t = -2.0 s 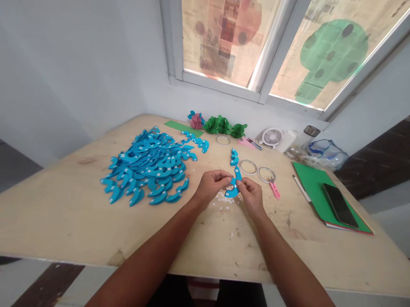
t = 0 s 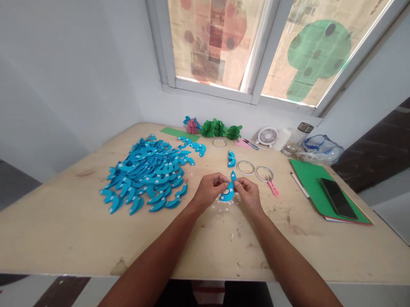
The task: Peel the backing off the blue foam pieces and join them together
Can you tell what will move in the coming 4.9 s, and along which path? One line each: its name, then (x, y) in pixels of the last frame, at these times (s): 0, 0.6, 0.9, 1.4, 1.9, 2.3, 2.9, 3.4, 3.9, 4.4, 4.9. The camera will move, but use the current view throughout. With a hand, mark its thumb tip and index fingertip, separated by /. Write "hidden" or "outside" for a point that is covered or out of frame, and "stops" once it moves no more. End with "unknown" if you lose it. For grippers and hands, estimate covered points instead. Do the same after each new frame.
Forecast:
joined blue foam crescents: (231, 188) (230, 189) (229, 191) (228, 192) (228, 192) (227, 192) (226, 193) (226, 194) (227, 195) (228, 193) (225, 195)
left hand: (231, 186)/(230, 185) (230, 181)/(229, 184) (227, 178)/(228, 183) (227, 178)/(227, 184) (229, 181)/(229, 182) (229, 180)/(228, 183) (231, 183)/(229, 185) (230, 183)/(229, 185) (231, 184)/(229, 185) (230, 182)/(228, 184) (227, 180)/(225, 184)
right hand: (234, 183)/(232, 185) (235, 182)/(232, 184) (234, 184)/(230, 187) (233, 185)/(230, 189) (233, 185)/(230, 189) (232, 186)/(230, 191) (233, 187)/(228, 180) (233, 187)/(228, 180) (232, 186)/(230, 188) (230, 187)/(229, 190) (228, 190)/(227, 194)

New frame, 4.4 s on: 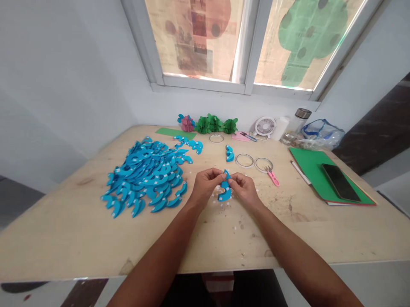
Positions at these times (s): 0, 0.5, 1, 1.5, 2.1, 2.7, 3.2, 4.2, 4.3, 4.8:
joined blue foam crescents: (226, 187) (224, 190) (227, 186) (229, 184) (228, 179) (226, 178) (226, 178) (232, 174) stops
left hand: (227, 176)/(225, 178) (224, 174)/(222, 179) (228, 176)/(227, 179) (231, 182)/(227, 186) (228, 179)/(227, 177) (228, 180)/(227, 177) (228, 180)/(225, 177) (235, 186)/(231, 179) (235, 186)/(232, 180) (233, 184)/(230, 180)
right hand: (228, 181)/(227, 184) (226, 184)/(225, 189) (229, 181)/(228, 184) (231, 178)/(231, 182) (230, 179)/(228, 184) (230, 183)/(226, 185) (229, 182)/(223, 184) (235, 176)/(231, 179) stops

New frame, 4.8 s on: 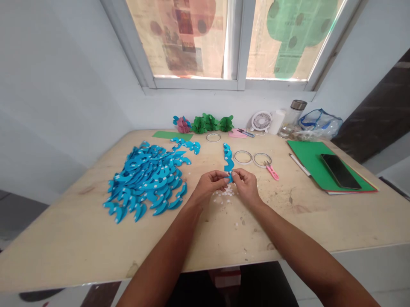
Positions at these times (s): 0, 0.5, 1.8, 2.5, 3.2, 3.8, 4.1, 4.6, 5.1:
joined blue foam crescents: (229, 172) (228, 172) (230, 170) (227, 172) (227, 184) (224, 190) stops
left hand: (230, 181)/(228, 178) (228, 179)/(226, 181) (228, 180)/(224, 185) (225, 179)/(223, 183) (228, 181)/(227, 182) (223, 174)/(222, 179) stops
right hand: (233, 174)/(228, 176) (232, 174)/(227, 177) (233, 172)/(229, 175) (230, 175)/(227, 179) (229, 176)/(227, 179) (226, 180)/(223, 184) (226, 180)/(225, 183) stops

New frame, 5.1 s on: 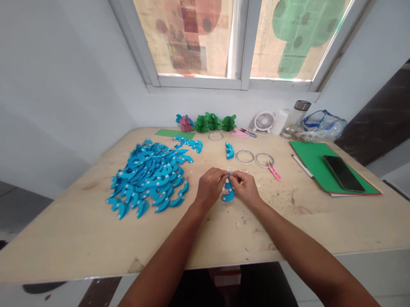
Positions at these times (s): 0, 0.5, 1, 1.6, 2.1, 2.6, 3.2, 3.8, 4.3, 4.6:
joined blue foam crescents: (229, 188) (229, 187) (229, 188) (229, 186) (232, 182) (224, 173) (227, 172) (228, 171) (228, 174) (228, 175)
left hand: (226, 175)/(229, 177) (225, 174)/(227, 176) (227, 175)/(228, 176) (219, 173)/(221, 175) (227, 176)/(228, 176) (220, 169)/(219, 168) (226, 175)/(227, 171) (227, 176)/(229, 173) stops
right hand: (230, 178)/(228, 182) (230, 178)/(227, 181) (230, 178)/(228, 182) (231, 176)/(229, 180) (235, 172)/(233, 175) (227, 179)/(225, 181) stops

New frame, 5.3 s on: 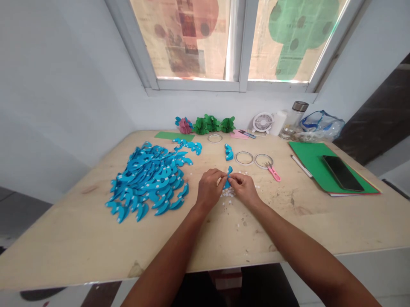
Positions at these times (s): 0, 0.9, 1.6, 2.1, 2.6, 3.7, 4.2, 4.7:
joined blue foam crescents: (228, 178) (227, 177) (231, 171) stops
right hand: (229, 180)/(224, 181) (228, 180)/(225, 184) (233, 173)/(231, 175) (230, 177)/(230, 182) stops

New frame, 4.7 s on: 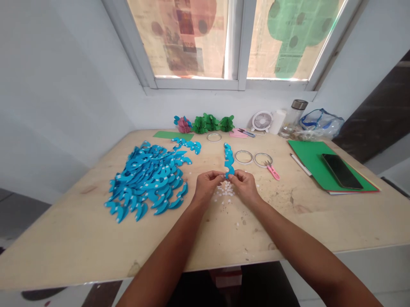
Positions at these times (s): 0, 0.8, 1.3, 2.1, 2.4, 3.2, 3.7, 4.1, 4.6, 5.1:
single blue foam crescent: (184, 191) (184, 191) (184, 191) (184, 191) (184, 191) (184, 191) (184, 191) (184, 191) (188, 186) (192, 181)
left hand: (225, 176)/(226, 176) (219, 176)/(221, 171) (223, 173)/(224, 172) (221, 173)/(223, 166) (221, 172)/(220, 169) (222, 176)/(222, 171) (222, 172)/(223, 170) (224, 176)/(227, 176) (189, 182)/(191, 181) (181, 192)/(183, 192)
right hand: (229, 175)/(228, 180) (230, 174)/(230, 179) (225, 180)/(225, 184) (225, 179)/(228, 185) (222, 182)/(226, 188) (225, 178)/(225, 183) (226, 179)/(225, 181) (226, 178)/(230, 184) (229, 175)/(227, 178) (228, 176)/(225, 179)

